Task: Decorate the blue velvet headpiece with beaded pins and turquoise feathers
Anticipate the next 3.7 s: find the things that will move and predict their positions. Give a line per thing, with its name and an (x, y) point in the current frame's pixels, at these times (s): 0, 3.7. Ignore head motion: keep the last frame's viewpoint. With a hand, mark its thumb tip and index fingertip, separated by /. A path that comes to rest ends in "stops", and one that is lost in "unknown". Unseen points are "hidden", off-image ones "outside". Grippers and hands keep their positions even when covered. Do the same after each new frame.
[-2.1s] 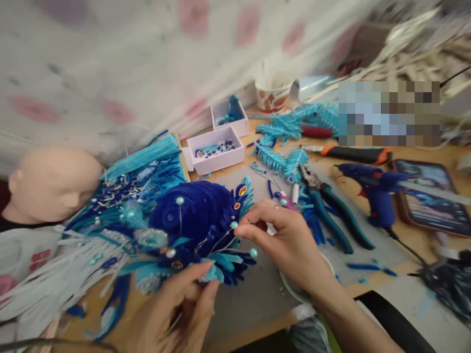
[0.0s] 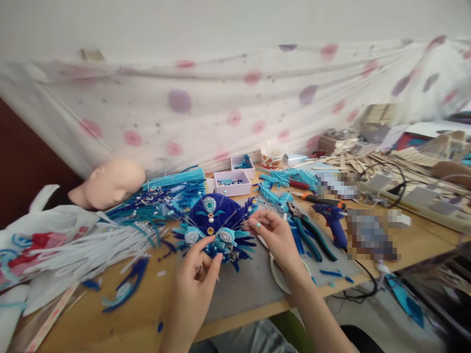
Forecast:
blue velvet headpiece: (213, 227) (206, 237)
left hand: (217, 254)/(212, 239) (192, 256)/(177, 246)

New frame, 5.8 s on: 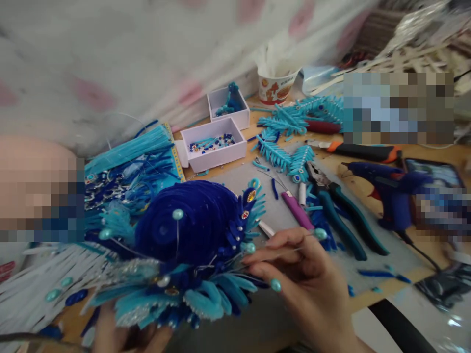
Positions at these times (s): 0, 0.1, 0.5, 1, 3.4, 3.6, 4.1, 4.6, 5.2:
bunch of beaded wire pins: (266, 257) (272, 264) (275, 264) (277, 264) (280, 253) (280, 255) (279, 256) (253, 257) (248, 259)
blue velvet headpiece: hidden (188, 245) (191, 248) (187, 248) hidden hidden hidden hidden (180, 266)
right hand: (249, 264)/(269, 250) (252, 268)/(267, 265) (255, 265)/(244, 269) (252, 283)/(247, 292) (234, 263)/(233, 270) (237, 268)/(232, 272) (233, 261)/(236, 269) (232, 256)/(236, 264) (224, 265)/(231, 264)

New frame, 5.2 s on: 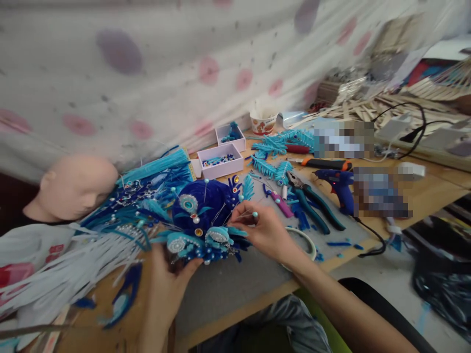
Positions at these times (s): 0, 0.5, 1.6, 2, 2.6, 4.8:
bunch of beaded wire pins: (244, 218) (247, 215) (276, 272) (260, 258) (256, 243) (212, 341)
left hand: (198, 249)/(177, 237) (200, 248)/(180, 237) (238, 292)/(249, 317) (237, 266)/(245, 299) (245, 272)/(258, 292) (125, 300)/outside
right hand: (230, 222)/(234, 221) (227, 222)/(234, 217) (253, 283)/(280, 260) (233, 286)/(244, 246) (247, 259)/(250, 234) (236, 337)/(231, 341)

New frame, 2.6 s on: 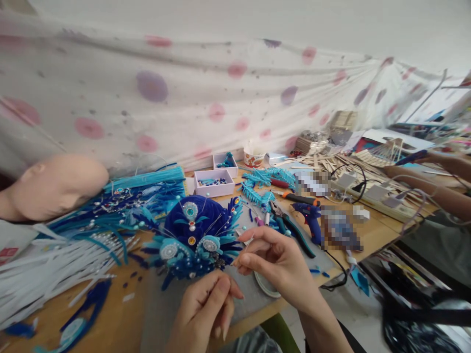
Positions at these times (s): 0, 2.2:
bunch of beaded wire pins: (244, 250) (194, 345)
left hand: (232, 274)/(240, 302) (112, 298)/outside
right hand: (237, 259)/(239, 242) (217, 341)/outside

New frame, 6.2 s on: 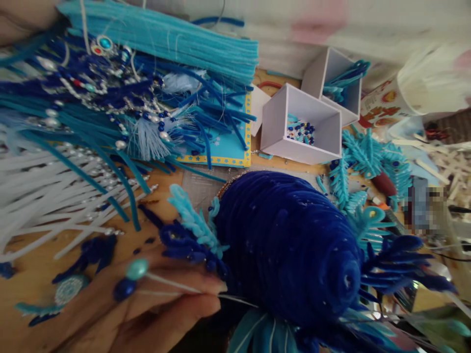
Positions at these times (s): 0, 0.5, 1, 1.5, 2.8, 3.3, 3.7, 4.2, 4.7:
bunch of beaded wire pins: hidden (185, 297) (204, 287) (225, 301) (202, 302) (199, 315) (195, 289) (233, 292) (211, 325)
blue velvet headpiece: (291, 260) (291, 260) (291, 260) (291, 260) (281, 248) (284, 252) (288, 255) (293, 260) (305, 287)

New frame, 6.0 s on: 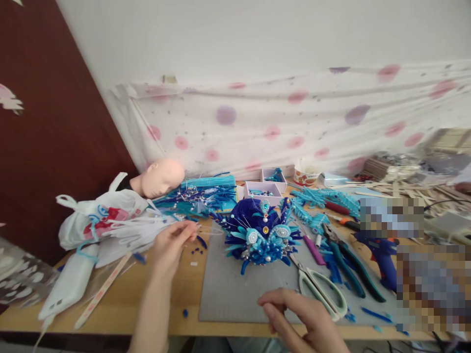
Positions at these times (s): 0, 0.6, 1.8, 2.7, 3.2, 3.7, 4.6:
bunch of beaded wire pins: (200, 232) (216, 271) (219, 264) (218, 266) (217, 266) stops
left hand: (199, 224)/(194, 224) (214, 261)/(211, 264) (220, 256)/(218, 260) (211, 245)/(212, 253) (211, 248)/(212, 253) (212, 248)/(211, 254) (208, 247)/(206, 251)
right hand: (265, 304)/(257, 308) (231, 273)/(238, 309) (243, 292)/(255, 311) (241, 286)/(246, 319) (241, 291)/(253, 314) (241, 289)/(253, 316) (239, 289)/(255, 313)

